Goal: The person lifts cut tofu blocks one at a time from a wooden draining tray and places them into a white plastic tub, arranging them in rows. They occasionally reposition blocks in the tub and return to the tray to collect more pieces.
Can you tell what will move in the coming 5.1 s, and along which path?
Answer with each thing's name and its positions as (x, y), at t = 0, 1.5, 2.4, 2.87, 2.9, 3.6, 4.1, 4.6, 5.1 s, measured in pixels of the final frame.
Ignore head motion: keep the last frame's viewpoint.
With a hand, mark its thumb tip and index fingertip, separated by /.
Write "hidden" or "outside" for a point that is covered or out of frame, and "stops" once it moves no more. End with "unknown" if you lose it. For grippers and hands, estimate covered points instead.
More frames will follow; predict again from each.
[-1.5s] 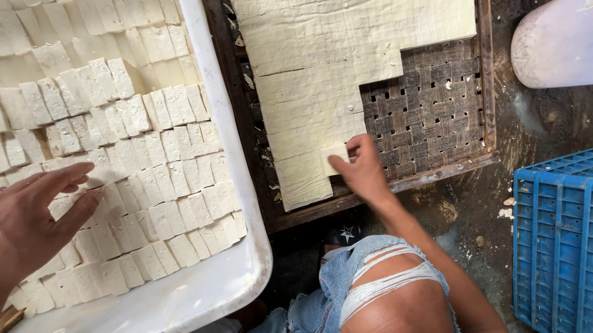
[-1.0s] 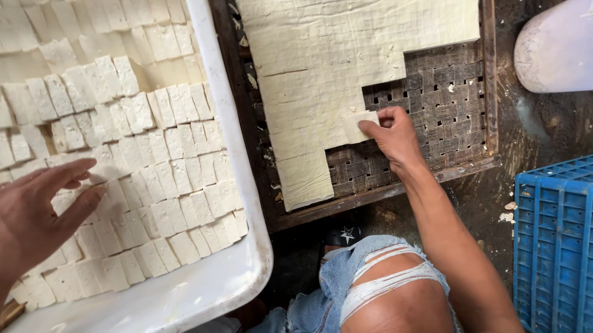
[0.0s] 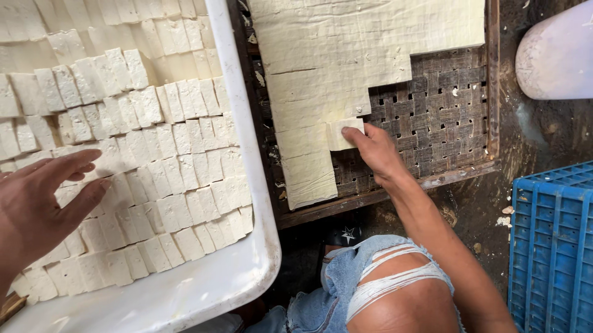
stack of white tofu blocks: (347, 133) (142, 62) (169, 60) stops
stack of white tofu blocks: hidden hidden (356, 100) (356, 100) (356, 100) (341, 100) (323, 99) (312, 110) (316, 95)
left hand: (106, 185)/(93, 152) (122, 208)/(126, 168) (185, 113)/(128, 46) (203, 95)/(141, 41) (202, 97)/(141, 43) (190, 152)/(155, 96) (179, 151)/(149, 99) (168, 147)/(137, 96) (201, 120)/(189, 58)
right hand: (345, 132)/(344, 131) (145, 57)/(170, 41) (329, 16)/outside (339, 97)/(371, 77) (344, 97)/(373, 78) (331, 100)/(348, 94) (313, 104)/(335, 82) (305, 109)/(319, 112) (310, 88)/(310, 72)

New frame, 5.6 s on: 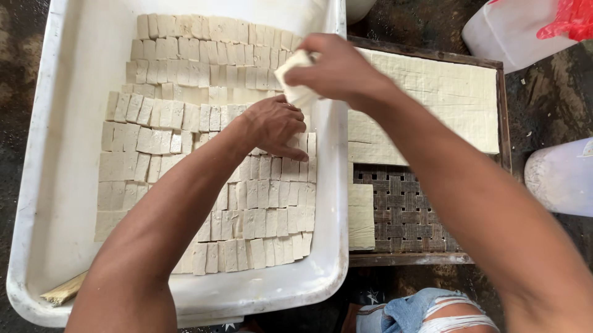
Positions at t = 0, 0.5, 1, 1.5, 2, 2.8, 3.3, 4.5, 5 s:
stack of white tofu blocks: (296, 79) (300, 100) (302, 118) hidden hidden (303, 121) stops
stack of white tofu blocks: hidden hidden hidden (432, 159) (432, 159) (422, 156) (418, 154) (404, 148) (387, 154)
left hand: (308, 160)/(289, 136) (294, 158)/(291, 132) (286, 154)/(283, 136) (278, 133)/(284, 127) (309, 125)/(295, 121) (251, 170)/(246, 150) (269, 182)/(266, 163) (266, 184)/(259, 165) (266, 185)/(260, 164)
right hand: (294, 82)/(300, 61) (284, 106)/(296, 88) (288, 119)/(299, 109) (289, 123)/(289, 108) (434, 153)/(466, 136) (414, 156)/(430, 150) (410, 153)/(428, 145) (394, 146)/(396, 139) (389, 148)/(388, 155)

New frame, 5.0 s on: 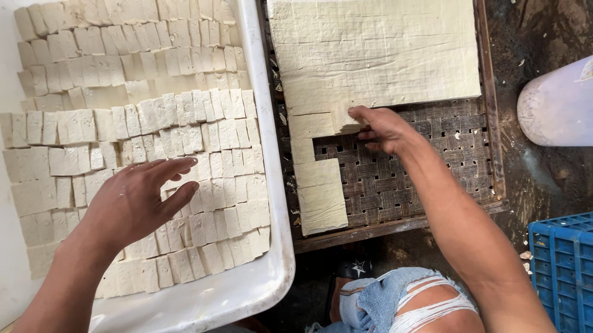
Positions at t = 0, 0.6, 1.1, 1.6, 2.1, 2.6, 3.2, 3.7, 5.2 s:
stack of white tofu blocks: (347, 118) (345, 111) (139, 27) (52, 75) (48, 93) stops
stack of white tofu blocks: hidden hidden hidden hidden hidden hidden (461, 84) (471, 78) (432, 78)
left hand: (198, 187)/(191, 163) (215, 192)/(216, 168) (249, 214)/(247, 198) (253, 218)/(252, 221) (251, 223)/(250, 225) (228, 225)/(233, 209) (216, 201)/(214, 176) (158, 174)/(151, 162) unknown
right hand: (349, 111)/(352, 118) (341, 106)/(341, 100) outside/(108, 7) outside/(24, 63) outside/(13, 75) (50, 77)/(23, 33) (454, 76)/(494, 68) (462, 74)/(474, 66) (424, 80)/(446, 68)

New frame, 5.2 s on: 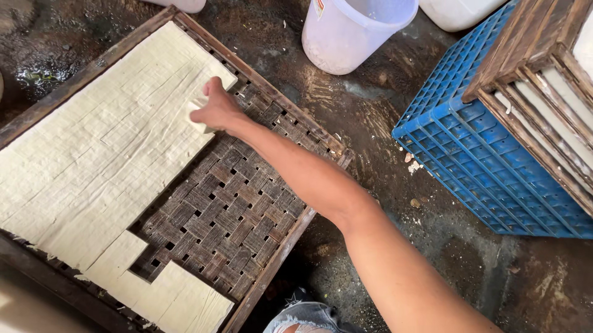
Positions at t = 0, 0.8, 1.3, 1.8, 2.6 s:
stack of white tofu blocks: (201, 113) (183, 133) (108, 109) outside outside
right hand: (194, 122)/(205, 95) (174, 138)/(198, 114) (109, 74)/(92, 84) outside outside

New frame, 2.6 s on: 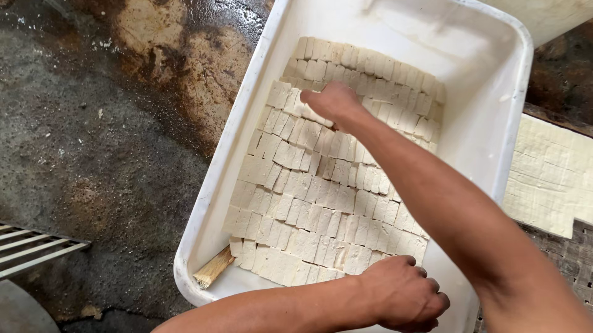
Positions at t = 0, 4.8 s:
left hand: (428, 325)/(414, 307) (353, 282)/(346, 263)
right hand: (304, 99)/(322, 113) outside/(580, 84)

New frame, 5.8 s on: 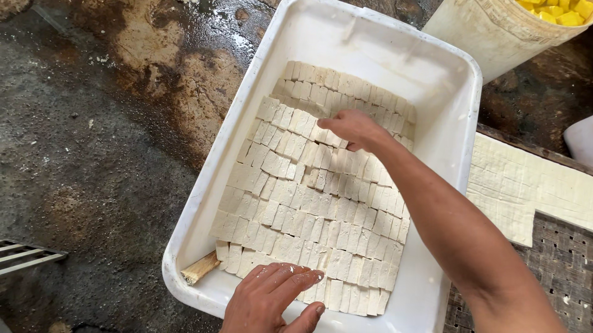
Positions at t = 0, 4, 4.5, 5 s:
stack of white tofu blocks: hidden (545, 197) outside (378, 133)
left hand: (318, 306)/(314, 276) (278, 260)/(274, 238) (312, 279)/(303, 251) (305, 295)/(300, 269)
right hand: (319, 127)/(335, 132) (545, 193)/(554, 187) outside (366, 130)/(373, 125)

